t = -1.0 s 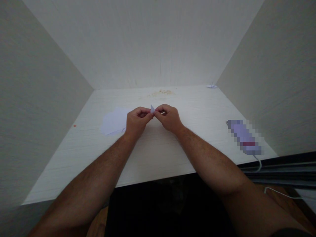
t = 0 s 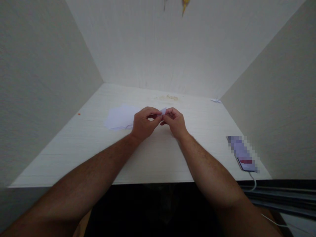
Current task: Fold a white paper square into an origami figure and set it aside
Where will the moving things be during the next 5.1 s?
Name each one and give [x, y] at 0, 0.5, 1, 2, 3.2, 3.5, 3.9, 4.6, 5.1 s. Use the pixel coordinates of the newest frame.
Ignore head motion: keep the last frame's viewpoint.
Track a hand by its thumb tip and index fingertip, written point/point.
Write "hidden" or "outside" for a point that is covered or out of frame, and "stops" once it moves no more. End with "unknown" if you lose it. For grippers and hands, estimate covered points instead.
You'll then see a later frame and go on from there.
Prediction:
white paper origami crane: [164, 112] [163, 113] [161, 113] [161, 113] [161, 116] [161, 115] stops
left hand: [162, 116]/[162, 115] [162, 116]/[160, 116] [160, 116]/[159, 112] [162, 116]/[158, 115] [165, 119]/[160, 118] [166, 119]/[160, 118] [167, 119]/[161, 119] [166, 119]/[160, 121] [167, 119]/[162, 121]

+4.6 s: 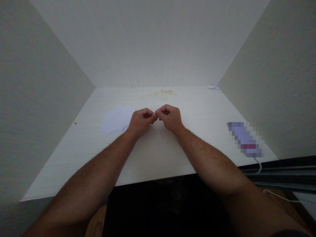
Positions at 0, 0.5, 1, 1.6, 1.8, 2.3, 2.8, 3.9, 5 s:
left hand: [159, 115]/[155, 118] [161, 115]/[157, 118] [154, 111]/[152, 115] stops
right hand: [155, 112]/[158, 115] [157, 111]/[158, 114] [154, 112]/[156, 108] [157, 113]/[157, 106] [157, 113]/[156, 107] [156, 112]/[157, 107] [156, 113]/[157, 110] [156, 113]/[158, 114] [156, 113]/[155, 114]

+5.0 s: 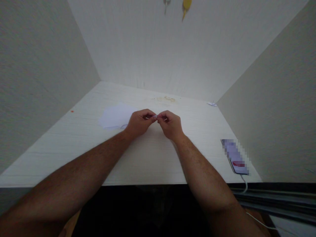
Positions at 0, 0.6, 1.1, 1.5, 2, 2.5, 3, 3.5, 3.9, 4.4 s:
right hand: [158, 118]/[158, 119] [155, 118]/[158, 118] [156, 117]/[157, 119] [157, 118]/[158, 120] [156, 119]/[158, 121] [156, 119]/[158, 121] [156, 118]/[158, 121] [152, 119]/[156, 124] stops

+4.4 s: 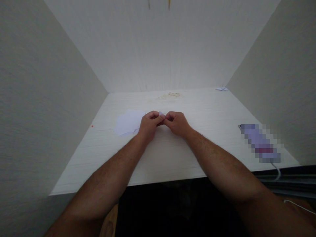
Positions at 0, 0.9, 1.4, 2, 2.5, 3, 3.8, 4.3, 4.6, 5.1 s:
right hand: [162, 119]/[166, 123] [161, 119]/[166, 124] [160, 120]/[162, 124] [161, 117]/[165, 123] [165, 114]/[170, 115] [165, 114]/[168, 115] [162, 118]/[166, 114] [164, 115]/[166, 115] [165, 113]/[166, 115] [165, 115]/[168, 117]

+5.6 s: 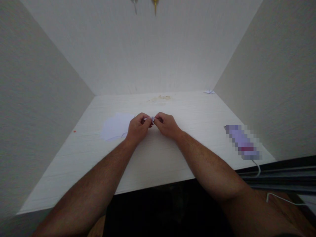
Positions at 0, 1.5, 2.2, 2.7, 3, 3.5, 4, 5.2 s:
right hand: [154, 119]/[156, 123] [153, 120]/[154, 118] [155, 117]/[158, 119] [155, 117]/[158, 119] [154, 118]/[158, 119] [156, 116]/[159, 117] [155, 116]/[159, 117] [153, 119]/[155, 118]

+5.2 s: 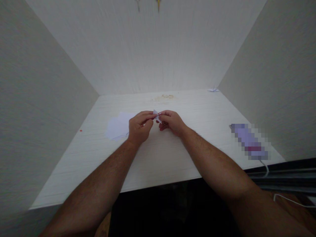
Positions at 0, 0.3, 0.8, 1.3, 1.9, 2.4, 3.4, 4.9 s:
white paper origami crane: [157, 116] [156, 117] [155, 119] [156, 120] [156, 122] [156, 122] [154, 121] [156, 115]
left hand: [151, 119]/[157, 117] [153, 118]/[157, 117] [156, 120]/[154, 117] [157, 119]/[153, 121] [154, 121]/[152, 124] [154, 122]/[151, 124] [150, 116]/[150, 120] [148, 113]/[149, 116]
right hand: [156, 117]/[159, 117] [156, 117]/[159, 121] [157, 120]/[159, 123] [155, 121]/[160, 126] [160, 123]/[162, 126] [160, 123]/[162, 127] [160, 121]/[161, 123] [165, 114]/[166, 118]

